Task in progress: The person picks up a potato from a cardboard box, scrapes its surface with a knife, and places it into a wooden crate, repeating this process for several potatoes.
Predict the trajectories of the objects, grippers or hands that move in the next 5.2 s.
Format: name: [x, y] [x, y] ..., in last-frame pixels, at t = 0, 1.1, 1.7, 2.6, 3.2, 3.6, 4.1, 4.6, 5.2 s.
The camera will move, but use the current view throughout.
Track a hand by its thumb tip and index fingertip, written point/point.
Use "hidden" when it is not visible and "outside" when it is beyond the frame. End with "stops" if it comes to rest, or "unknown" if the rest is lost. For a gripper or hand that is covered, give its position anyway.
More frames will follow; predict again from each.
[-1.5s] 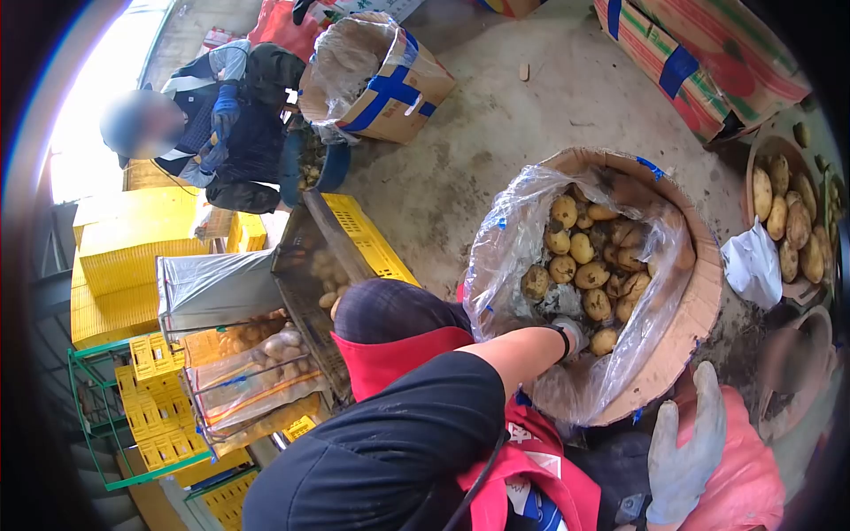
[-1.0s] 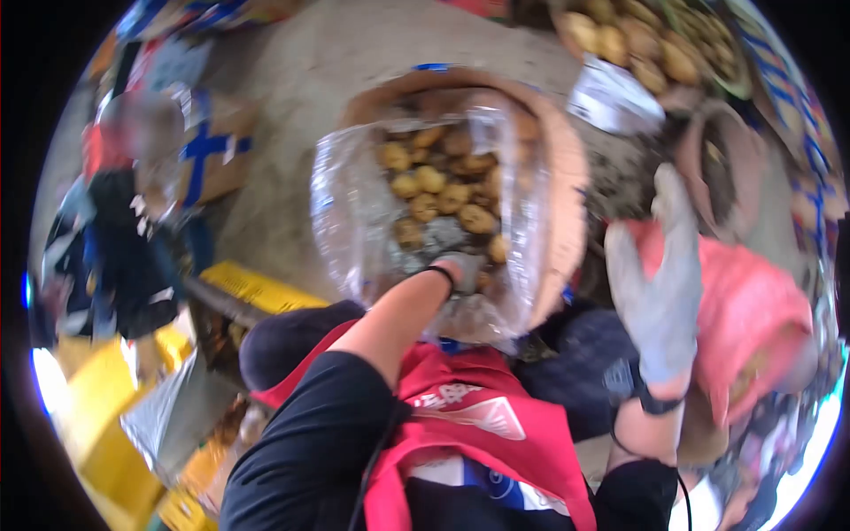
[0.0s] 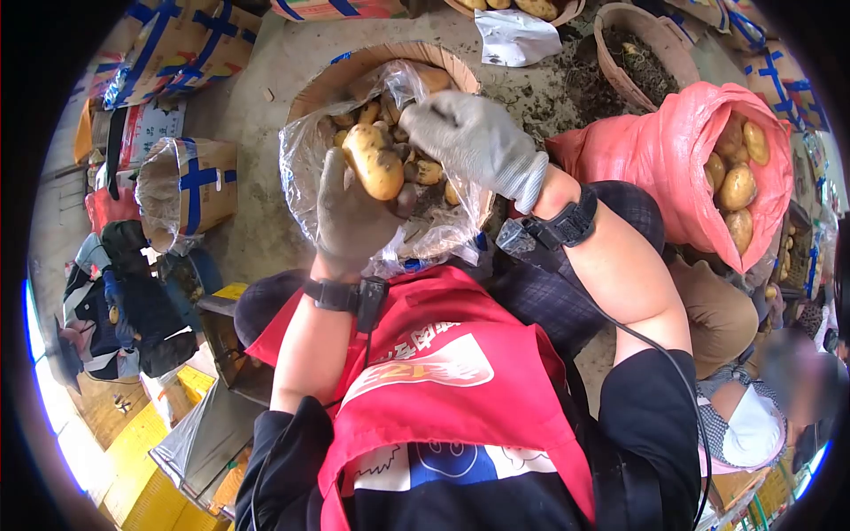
large oval yellow potato: [373, 162] [377, 166] [436, 176] [439, 168] [417, 182] [352, 184] [250, 377] hidden hidden
left hand: [369, 166]/[385, 133] [366, 155]/[394, 121] [398, 149]/[454, 159] [438, 165]/[458, 148] [378, 148]/[442, 150] [297, 160]/[365, 154] [237, 378]/[245, 363] [175, 253]/[157, 229] [215, 179]/[206, 166]
right hand: [403, 125]/[415, 124] [404, 103]/[420, 58] [448, 61]/[470, 41] [440, 58]/[452, 50] [430, 99]/[449, 73] [422, 105]/[433, 79] [423, 122]/[435, 74] [488, 108]/[509, 113] [383, 133]/[392, 108]

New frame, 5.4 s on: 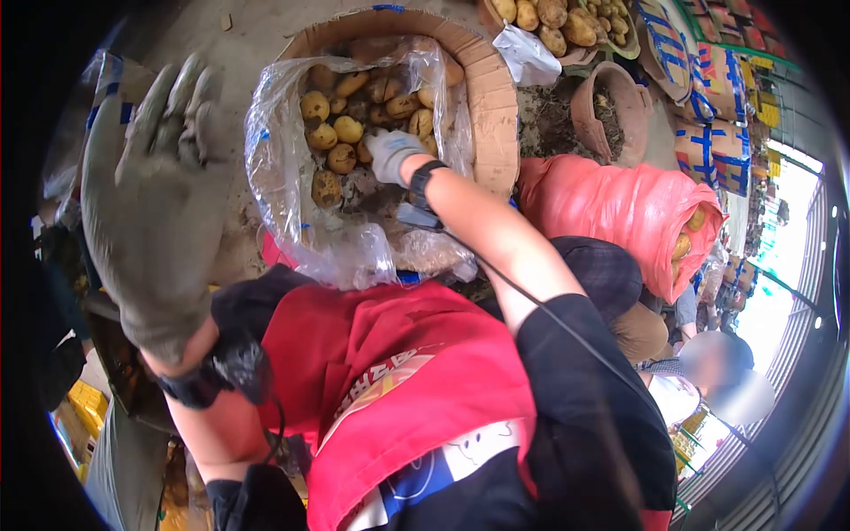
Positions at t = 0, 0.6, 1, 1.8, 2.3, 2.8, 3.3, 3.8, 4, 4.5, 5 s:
large dirt-streaked potato: [367, 149] [366, 158] [378, 122] [511, 142] [500, 129] [487, 126] [391, 109] [385, 108] [424, 109] [476, 174] [431, 126]
wooden-handled knife: hidden hidden hidden hidden hidden hidden hidden hidden [540, 87] [553, 148] [480, 186]
left hand: [206, 110]/[199, 83] [189, 149]/[192, 107] [177, 110]/[210, 61] [509, 182]/[493, 103] [513, 173]/[491, 109] [465, 107]/[488, 102] [432, 134]/[404, 89] [408, 134]/[391, 85] [449, 133]/[430, 76] [473, 197]/[502, 143] [450, 167]/[439, 108]
right hand: [378, 161]/[374, 145] [372, 155]/[371, 143] [381, 104]/[359, 110] [542, 134]/[526, 126] [530, 164]/[516, 125] [570, 102]/[547, 97] [525, 147]/[526, 150] [513, 137]/[512, 132] [543, 85]/[530, 97] [576, 146]/[553, 136] [460, 191]/[486, 177]

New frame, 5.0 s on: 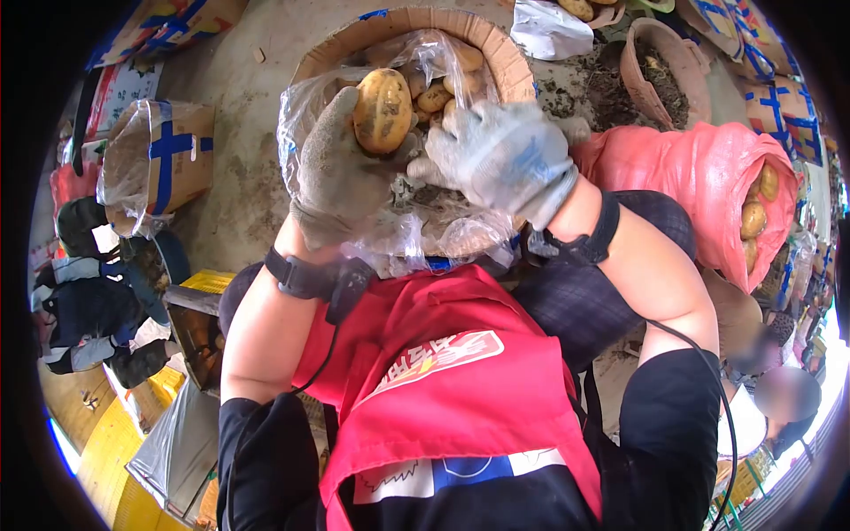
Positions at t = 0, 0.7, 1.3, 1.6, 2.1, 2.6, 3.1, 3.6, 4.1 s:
large dirt-streaked potato: [381, 112] [379, 115] [386, 121] [373, 122] [197, 391] hidden hidden hidden hidden
wooden-handled knife: [445, 157] [433, 113] [445, 129] [466, 97] [608, 95] [674, 127] [648, 77] [632, 118] [624, 96]
left hand: [414, 144]/[390, 93] [366, 111]/[380, 87] [401, 134]/[392, 90] [386, 125]/[386, 85] [184, 396]/[187, 371] [158, 289]/[141, 254] [441, 167]/[448, 143] [422, 170]/[418, 154] [437, 164]/[448, 145]
right hand: [421, 166]/[453, 147] [427, 119]/[464, 101] [438, 125]/[478, 114] [454, 113]/[481, 101] [644, 56]/[600, 69] [714, 108]/[685, 105] [664, 45]/[616, 41] [648, 56]/[613, 64] [640, 60]/[604, 58]

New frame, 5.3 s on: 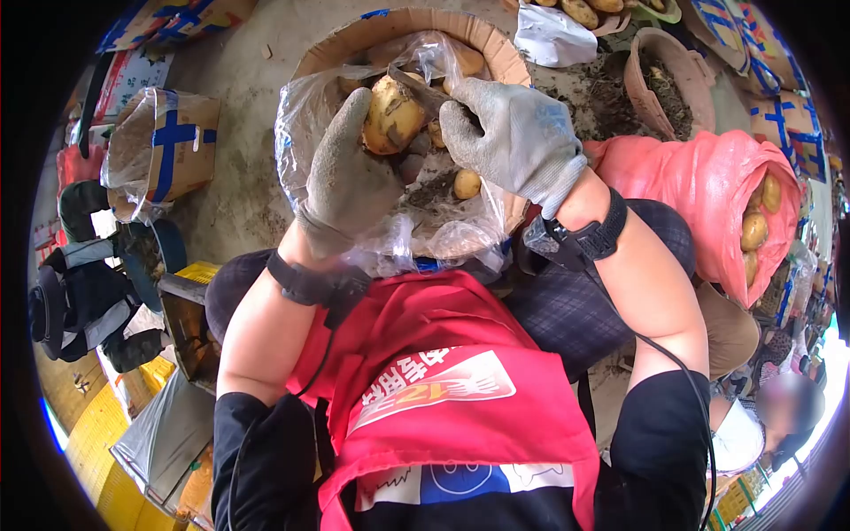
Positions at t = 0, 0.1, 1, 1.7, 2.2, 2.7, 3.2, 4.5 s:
wooden-handled knife: [449, 105] [422, 120] [408, 152] [456, 105] [428, 125] [497, 79] hidden [457, 124]
mud-spotted oval potato: [393, 114] [385, 111] [385, 115] [384, 124] [385, 129] [110, 282] hidden hidden
smooth golden potato: [466, 183] [466, 183] [466, 183] [466, 183] [466, 183] [466, 183] [466, 183] [385, 136]
left hand: [359, 102]/[407, 103] [359, 105]/[405, 99] [415, 156]/[414, 110] [414, 165]/[390, 93] [417, 162]/[401, 103] [101, 298]/[110, 255] [113, 321]/[119, 292] [416, 158]/[411, 110]
right hand: [446, 111]/[464, 112] [435, 122]/[454, 123] [419, 166]/[437, 155] [444, 117]/[469, 114] [431, 144]/[458, 140] [490, 94]/[495, 85] [552, 96]/[550, 88] [445, 137]/[467, 138]

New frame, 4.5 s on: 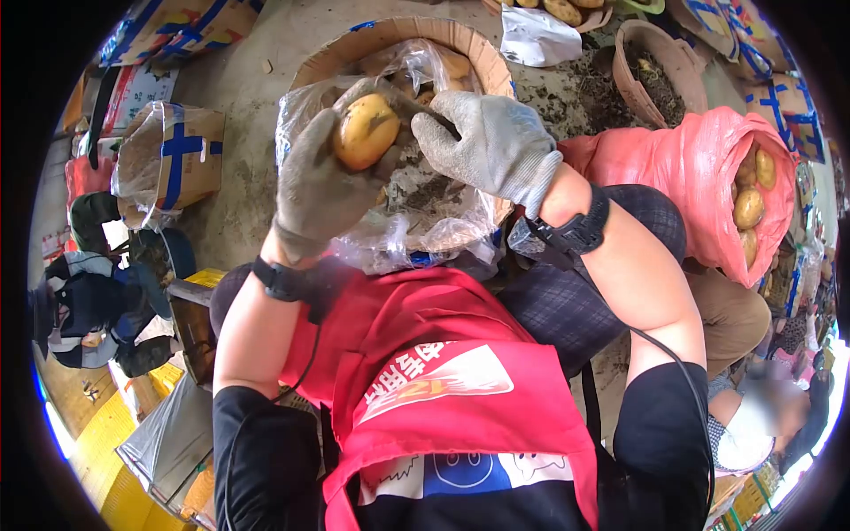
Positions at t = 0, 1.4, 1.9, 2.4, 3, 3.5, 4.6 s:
wooden-handled knife: [428, 115] [495, 68] [508, 61] [515, 59] [431, 112] [418, 106] [403, 144]
round muddy potato: [382, 164] [382, 164] [382, 164] [386, 158] [377, 135] [356, 106] [366, 116]
left hand: [393, 149]/[384, 105] [214, 357]/[222, 346] [350, 148]/[340, 129] [391, 163]/[379, 144] [343, 146]/[385, 120] [327, 104]/[389, 106] [392, 144]/[367, 83]
right hand: [416, 127]/[440, 129] [473, 79]/[488, 79] [485, 61]/[494, 62] [509, 74]/[525, 71] [423, 124]/[447, 124] [409, 114]/[435, 116] [411, 150]/[439, 145]

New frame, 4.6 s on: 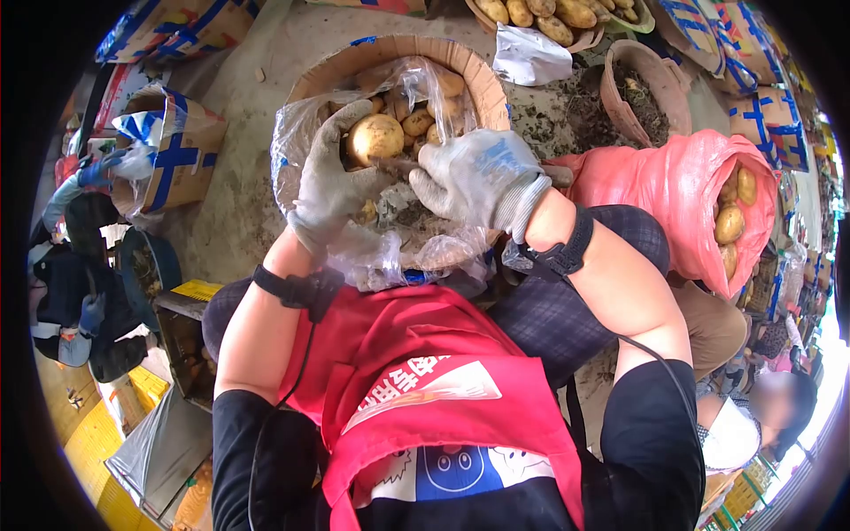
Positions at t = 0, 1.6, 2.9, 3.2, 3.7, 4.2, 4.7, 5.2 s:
wooden-handled knife: [409, 169] hidden hidden [453, 91] [385, 171] [393, 164] [403, 134] [472, 95]
round yellow potato: hidden hidden [394, 124] [380, 102] [376, 110] [371, 115] [383, 115] [196, 369]
left hand: [399, 169]/[374, 105] [356, 152]/[354, 138] [423, 159]/[425, 114] [403, 140]/[394, 108] [362, 120]/[377, 100] [351, 110]/[393, 105] [364, 118]/[379, 84] [208, 370]/[202, 361]
right hand: [418, 176]/[443, 171] [481, 152]/[497, 163] [502, 116]/[499, 105] [459, 95]/[459, 86] [407, 171]/[433, 167] [403, 182]/[423, 175] [428, 145]/[443, 143] [469, 117]/[474, 127]

